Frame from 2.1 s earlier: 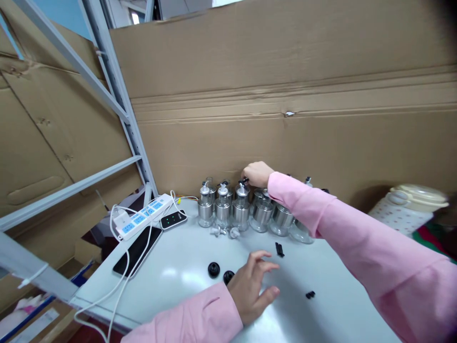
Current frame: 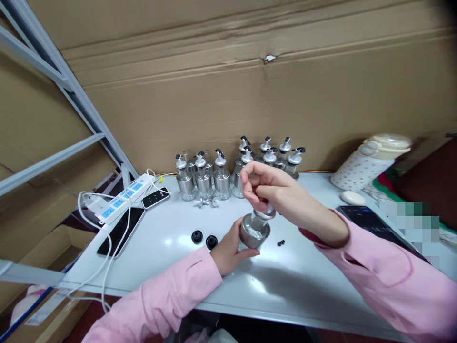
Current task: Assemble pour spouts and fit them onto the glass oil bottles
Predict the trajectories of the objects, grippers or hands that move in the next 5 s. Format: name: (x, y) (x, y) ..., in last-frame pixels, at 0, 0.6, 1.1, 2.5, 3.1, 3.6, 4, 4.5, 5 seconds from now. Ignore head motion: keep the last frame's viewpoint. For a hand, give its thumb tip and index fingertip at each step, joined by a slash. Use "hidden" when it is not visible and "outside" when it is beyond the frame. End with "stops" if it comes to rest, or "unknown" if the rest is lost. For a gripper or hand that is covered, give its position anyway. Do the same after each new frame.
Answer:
glass oil bottle with steel sleeve: (253, 232) (255, 234) (257, 236) (228, 174) (227, 166) stops
assembled silver and black pour spout: (264, 210) (264, 215) (264, 220) (223, 150) stops
silver pour spout body: (215, 202) (215, 202) (215, 202) (215, 202) (215, 202) (215, 202) (214, 202) (242, 221) (247, 229)
left hand: (261, 254)/(250, 219) (263, 258)/(254, 221) (262, 260)/(254, 224) (252, 247)/(245, 221) (258, 268)/(265, 246) (255, 267)/(261, 255) (257, 269)/(266, 253) (247, 237)/(240, 221) (243, 231)/(256, 232)
right hand: (258, 199)/(247, 183) (249, 202)/(248, 192) (249, 206)/(253, 201) (218, 164)/(220, 156) (201, 201)/(197, 184) (207, 238)/(200, 235) (217, 202)/(219, 203) (247, 226)/(257, 229) (265, 225)/(263, 231)

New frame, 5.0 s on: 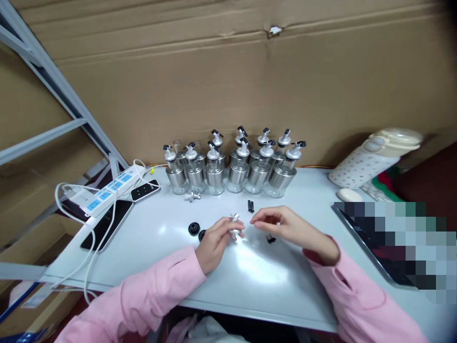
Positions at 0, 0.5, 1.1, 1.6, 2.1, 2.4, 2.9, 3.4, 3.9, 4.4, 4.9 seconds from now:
silver pour spout body: (235, 229) (236, 227) (240, 230) (242, 233) (244, 234) (242, 234) (241, 235) (243, 231) (253, 211) (249, 213) (245, 224)
round black stopper: (203, 235) (203, 235) (203, 235) (203, 235) (203, 235) (203, 235) (203, 235) (203, 235) (203, 235) (224, 219) (238, 227)
small black spout cap: (273, 239) (269, 228) (246, 219) (249, 223) (249, 226) (249, 224) (248, 222) hidden hidden hidden hidden
left hand: (231, 230)/(245, 231) (240, 239)/(245, 234) (242, 244)/(248, 236) (243, 251)/(249, 242) (245, 254)/(251, 245) (243, 248)/(245, 231) (246, 250)/(238, 230) (243, 242)/(242, 226) (199, 229)/(214, 223) (219, 223)/(221, 223) (228, 233)/(228, 230)
right hand: (254, 225)/(252, 230) (269, 230)/(267, 230) (248, 221)/(247, 219) (250, 220)/(237, 207) (252, 223)/(251, 212) (252, 222)/(248, 212) (256, 206)/(256, 207) (248, 222)/(243, 224) (259, 206)/(256, 209) (252, 211)/(253, 211) (244, 223)/(244, 221)

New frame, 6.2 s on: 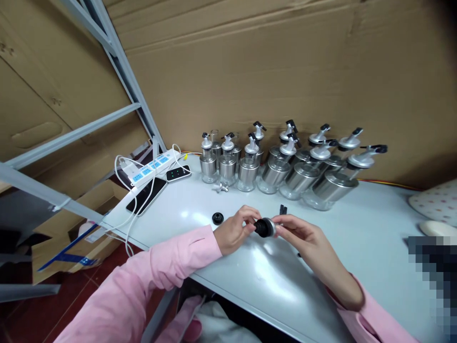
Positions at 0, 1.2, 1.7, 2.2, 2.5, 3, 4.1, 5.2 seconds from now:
silver pour spout body: (271, 228) (266, 222) (266, 224) (265, 225) (264, 224) (266, 226) (261, 231) (263, 230)
left hand: (253, 227)/(259, 220) (262, 232)/(269, 215) (266, 238)/(271, 219) (263, 239)/(270, 220) (262, 237)/(269, 220) (263, 237)/(268, 225) (259, 244)/(260, 227) (258, 245)/(257, 229)
right hand: (274, 226)/(270, 225) (265, 233)/(261, 217) (266, 235)/(261, 220) (266, 236)/(262, 222) (264, 236)/(261, 223) (265, 236)/(262, 226) (263, 240)/(255, 225) (264, 242)/(262, 237)

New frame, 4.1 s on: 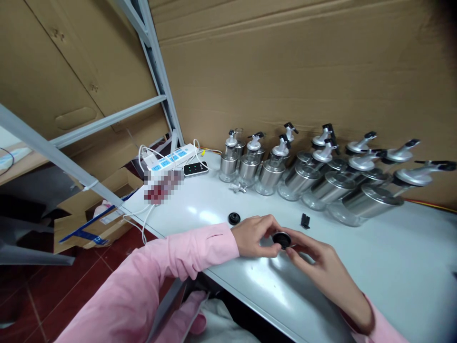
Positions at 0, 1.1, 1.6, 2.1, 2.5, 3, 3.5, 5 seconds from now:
silver pour spout body: (283, 237) (285, 237) (282, 225) (278, 220) (282, 229) (284, 234) (282, 239) (282, 242)
round black stopper: (281, 240) (284, 240) (278, 231) (273, 227) (275, 234) (274, 237) (270, 237) (271, 243)
small black spout cap: hidden hidden (284, 214) (281, 209) (288, 219) (289, 226) (294, 232) (294, 238)
black spout lever: (307, 222) (307, 222) (307, 222) (309, 220) (302, 247) (291, 242) (296, 243) (297, 246)
left hand: (280, 251)/(282, 233) (278, 251)/(279, 235) (280, 240)/(289, 229) (270, 236)/(284, 228) (292, 255)/(284, 238) (288, 247)/(282, 244) (289, 257)/(287, 232) (286, 262)/(292, 239)
right hand: (285, 247)/(276, 230) (287, 250)/(285, 243) (296, 241)/(286, 233) (312, 227)/(308, 227) (316, 246)/(314, 254) (300, 242)/(300, 235) (302, 238)/(296, 235) (301, 246)/(299, 240)

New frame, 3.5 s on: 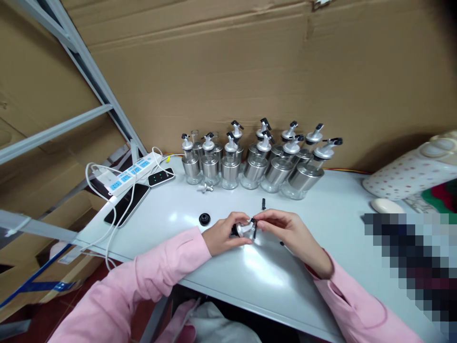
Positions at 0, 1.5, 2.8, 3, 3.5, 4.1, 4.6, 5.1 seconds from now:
silver pour spout body: (245, 229) (246, 231) (245, 236) (245, 232) (256, 207) (288, 205) (298, 207) (298, 226)
round black stopper: (235, 230) (238, 235) (236, 238) (236, 233) (248, 205) (286, 214) (301, 218) (286, 225)
black spout lever: (254, 230) (255, 232) (252, 233) (253, 231) (263, 215) (294, 195) (299, 194) (312, 229)
glass oil bottle with steel sleeve: (216, 153) (216, 153) (216, 153) (216, 153) (216, 153) (214, 152) (173, 21) (246, 250)
left hand: (251, 244)/(248, 221) (251, 249)/(253, 227) (251, 249)/(249, 234) (251, 245)/(248, 226) (236, 235)/(231, 213) (217, 142)/(216, 135) unknown
right hand: (257, 224)/(254, 222) (257, 232)/(257, 226) (252, 238)/(257, 229) (252, 234)/(247, 222) (265, 218)/(263, 212) (304, 200)/(281, 199) (304, 202)/(297, 211) (308, 206)/(304, 228)

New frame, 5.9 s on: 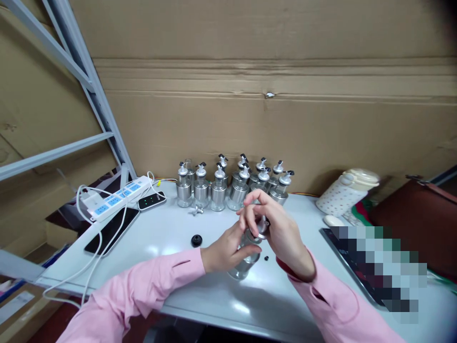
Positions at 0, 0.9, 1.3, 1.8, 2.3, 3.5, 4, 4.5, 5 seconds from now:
silver pour spout body: (261, 224) (256, 235) (257, 235) (257, 237) (256, 233) (207, 169) (205, 161) stops
round black stopper: (196, 241) (196, 241) (196, 241) (196, 241) (196, 241) (196, 241) (196, 241) (203, 239) (210, 237)
black spout lever: hidden hidden hidden hidden (263, 228) (209, 166) (207, 156) stops
glass oil bottle with steel sleeve: (245, 255) (244, 258) (244, 258) (245, 259) (246, 259) (204, 190) (207, 177) stops
left hand: (261, 250)/(258, 234) (264, 247)/(252, 244) (264, 249)/(250, 244) (263, 252)/(250, 247) (268, 257)/(261, 237) (193, 221)/(201, 221) (195, 219)/(204, 207) (213, 253)/(211, 244) (218, 240)/(219, 236)
right hand: (254, 207)/(248, 206) (245, 221)/(225, 215) (242, 222)/(225, 216) (247, 223)/(233, 217) (252, 228)/(250, 219) (203, 171)/(200, 171) (211, 187)/(203, 180) (287, 210)/(280, 209) (277, 220)/(270, 219)

